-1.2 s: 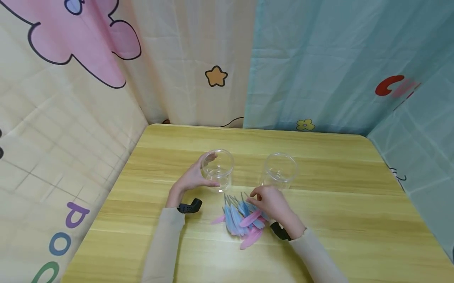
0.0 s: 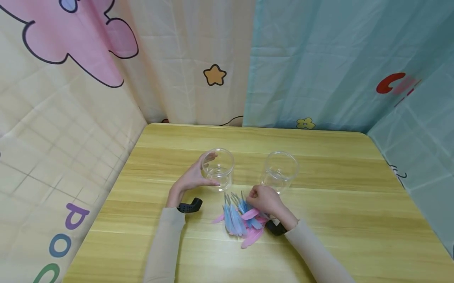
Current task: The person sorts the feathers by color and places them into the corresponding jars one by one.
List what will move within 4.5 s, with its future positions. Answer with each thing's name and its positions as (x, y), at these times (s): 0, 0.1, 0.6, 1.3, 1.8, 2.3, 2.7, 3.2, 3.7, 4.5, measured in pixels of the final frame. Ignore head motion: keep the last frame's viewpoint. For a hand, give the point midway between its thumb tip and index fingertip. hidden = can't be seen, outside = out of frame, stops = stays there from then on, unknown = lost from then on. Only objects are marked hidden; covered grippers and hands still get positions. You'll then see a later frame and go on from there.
pale blue feather: (254, 216) (255, 215) (251, 193) (230, 158) (222, 160) (221, 177) hidden hidden hidden hidden
pink feather: (251, 214) (253, 213) (266, 223) stops
right hand: (249, 201) (249, 199) (245, 180) (230, 144) (220, 147) (226, 148) (232, 161) (237, 191) (242, 201) (242, 204)

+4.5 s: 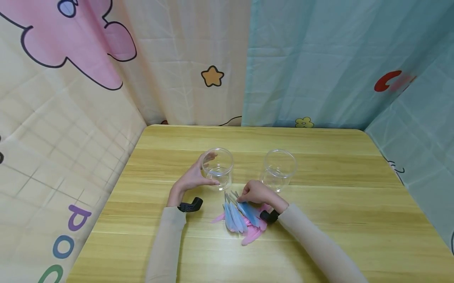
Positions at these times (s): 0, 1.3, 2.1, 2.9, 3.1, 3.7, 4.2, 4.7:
darker blue feather: (249, 212) (232, 165) (219, 169) (219, 175) stops
right hand: (241, 203) (235, 152) (222, 152) (234, 171) (235, 181) (239, 204) stops

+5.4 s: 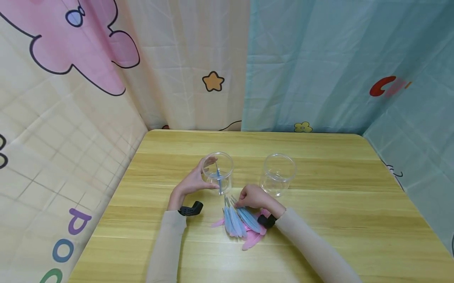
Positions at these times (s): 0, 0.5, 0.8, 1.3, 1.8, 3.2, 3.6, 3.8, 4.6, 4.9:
light blue feather: (249, 217) (248, 213) (245, 206) (236, 183) (227, 162) (218, 179) stops
right hand: (238, 208) (237, 200) (235, 190) (235, 167) (233, 147) (226, 176) (232, 199) (236, 204) stops

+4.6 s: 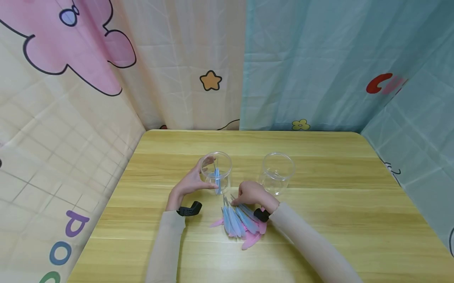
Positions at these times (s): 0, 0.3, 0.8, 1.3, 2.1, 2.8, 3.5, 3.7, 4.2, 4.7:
light blue feather: hidden (248, 215) (248, 215) (249, 210) (247, 199) (228, 166) (221, 179) (221, 181) hidden hidden
right hand: (236, 205) (236, 205) (236, 206) (237, 202) (235, 185) (228, 153) (216, 158) (221, 158) (230, 188) (237, 207)

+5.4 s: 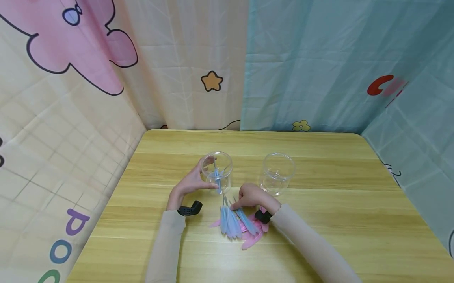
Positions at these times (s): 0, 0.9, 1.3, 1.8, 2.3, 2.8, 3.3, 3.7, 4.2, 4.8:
light blue feather: hidden (247, 219) (248, 218) (245, 210) (234, 180) (223, 163) (222, 179) stops
right hand: (237, 208) (237, 208) (238, 205) (237, 197) (233, 167) (228, 147) (220, 154) (226, 178) (236, 205) (236, 209)

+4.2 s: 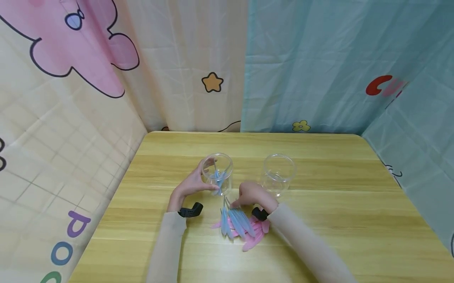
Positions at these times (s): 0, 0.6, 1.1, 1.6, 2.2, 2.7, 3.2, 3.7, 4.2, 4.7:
light blue feather: hidden (243, 221) (243, 221) (244, 221) (244, 220) (246, 217) (235, 193) (225, 163) (218, 179) (218, 181)
right hand: (236, 205) (236, 210) (235, 210) (235, 210) (234, 211) (234, 207) (228, 179) (227, 149) (216, 154) (228, 190)

